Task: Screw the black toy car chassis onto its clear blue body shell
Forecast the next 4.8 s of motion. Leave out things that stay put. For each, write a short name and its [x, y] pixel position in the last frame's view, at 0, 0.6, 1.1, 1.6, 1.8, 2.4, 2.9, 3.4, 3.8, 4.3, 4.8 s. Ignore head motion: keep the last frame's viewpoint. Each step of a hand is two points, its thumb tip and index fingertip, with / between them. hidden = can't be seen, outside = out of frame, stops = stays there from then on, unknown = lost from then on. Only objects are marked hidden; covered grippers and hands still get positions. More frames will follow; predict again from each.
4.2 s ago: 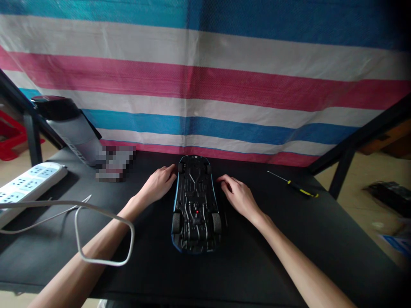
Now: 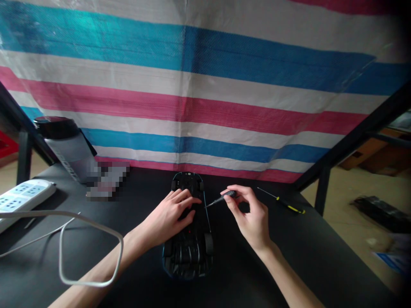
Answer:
black-handled screwdriver: [223, 198] [210, 186] [210, 185] [212, 188] [212, 186] [213, 187] [212, 188] [213, 192] [211, 188] [213, 190] [216, 191]
left hand: [195, 212]/[203, 204] [202, 217]/[203, 207] [199, 218]/[195, 209] [202, 217]/[204, 205] [201, 218]/[201, 207] stops
right hand: [228, 199]/[228, 191] [209, 187]/[208, 191] [205, 187]/[204, 189] [209, 192]/[206, 190] [207, 188]/[208, 190] [207, 188]/[205, 190] [207, 191]/[207, 191] [211, 194]/[208, 194] [210, 191]/[206, 189] [210, 192]/[206, 191] [210, 191]/[208, 194]

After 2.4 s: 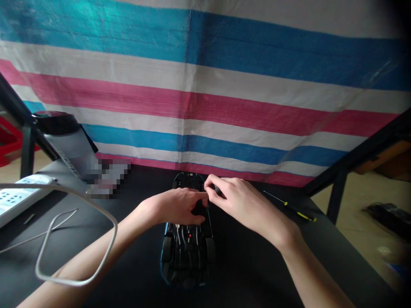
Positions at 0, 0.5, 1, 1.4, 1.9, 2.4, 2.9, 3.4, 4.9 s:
black-handled screwdriver: [216, 190] [215, 191] [216, 195] [214, 191] [216, 193] [219, 194] [218, 194] [218, 198] [222, 197]
right hand: [210, 190]/[207, 193] [209, 193]/[209, 194] [213, 197]/[211, 197] [213, 194]/[208, 192] [213, 195]/[208, 194] [213, 194]/[210, 197] [215, 195]/[212, 194] [212, 199]/[208, 198] [216, 197]/[214, 199]

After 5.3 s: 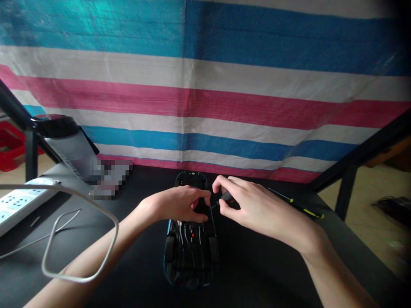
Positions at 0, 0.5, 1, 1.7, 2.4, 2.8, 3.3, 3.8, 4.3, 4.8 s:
right hand: [221, 199]/[216, 196] [215, 199]/[210, 189] [216, 201]/[209, 200] [217, 198]/[213, 195] [217, 201]/[213, 196] [216, 197]/[214, 197] [217, 198]/[213, 196] [217, 200]/[210, 196] [216, 197]/[211, 195] [213, 196]/[210, 197]

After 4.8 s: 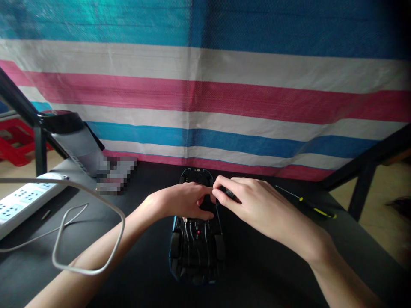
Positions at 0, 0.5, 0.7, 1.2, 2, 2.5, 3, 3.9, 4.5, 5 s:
black-handled screwdriver: [227, 193] [225, 192] [226, 191] [226, 192] [226, 194] [225, 190] [229, 198] [226, 192] [225, 183] [243, 190]
left hand: [213, 219]/[210, 207] [213, 218]/[213, 206] [213, 219]/[212, 207] [213, 219]/[212, 207] [212, 218]/[213, 206] [212, 218]/[214, 205] [211, 216]/[215, 204] [209, 217]/[214, 205] [209, 216]/[213, 205] [214, 214]/[218, 203]
right hand: [220, 194]/[216, 195] [221, 193]/[216, 189] [220, 193]/[216, 192] [220, 193]/[213, 187] [223, 193]/[214, 190] [222, 193]/[216, 189] [228, 198]/[222, 193] [221, 190]/[222, 189] [220, 186]/[222, 181] [245, 180]/[239, 169]

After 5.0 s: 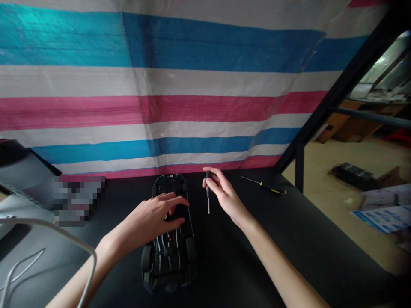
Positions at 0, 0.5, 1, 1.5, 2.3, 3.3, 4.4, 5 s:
black-handled screwdriver: [208, 190] [201, 224] [200, 224] [198, 222] [199, 220] [201, 223] stops
black and blue toy car: [169, 233] [173, 237] [176, 239] [173, 238] [175, 238] [176, 236] [169, 239] [171, 242]
left hand: [184, 218]/[188, 207] [182, 220]/[188, 211] [187, 215]/[187, 210] [187, 211]/[185, 211] [185, 207]/[183, 209] [187, 211]/[184, 210] [182, 212]/[183, 216] [177, 212]/[174, 216]
right hand: [208, 180]/[203, 171] [192, 211]/[186, 204] stops

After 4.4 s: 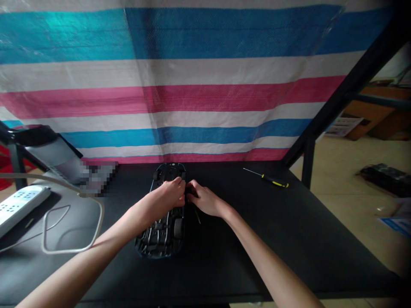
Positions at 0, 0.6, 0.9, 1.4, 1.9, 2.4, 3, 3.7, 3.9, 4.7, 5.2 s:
black-handled screwdriver: [195, 206] [195, 206] [195, 206] [196, 206] [195, 206] [206, 194] [208, 195] [212, 181] [204, 176] [150, 177] [145, 188]
black and blue toy car: [162, 210] [162, 211] [160, 212] [160, 212] [160, 212] [160, 212] [160, 212] [160, 212] [160, 212] [151, 216] [147, 219]
left hand: [180, 194]/[180, 198] [174, 193]/[172, 196] [173, 192]/[171, 194] [178, 194]/[173, 195] [176, 197]/[176, 195] [190, 198]/[188, 196] [148, 181]/[146, 170] [154, 195]/[154, 174] [154, 182]/[154, 166] [154, 194]/[156, 167] [152, 195]/[156, 167]
right hand: [188, 196]/[184, 190] [187, 196]/[182, 189] [188, 196]/[182, 190] [188, 196]/[184, 191] [188, 196]/[184, 190] [201, 186]/[195, 180] [201, 185]/[197, 182] [209, 169]/[208, 166] [209, 165]/[209, 164] [141, 182]/[146, 184] [137, 191]/[142, 192]

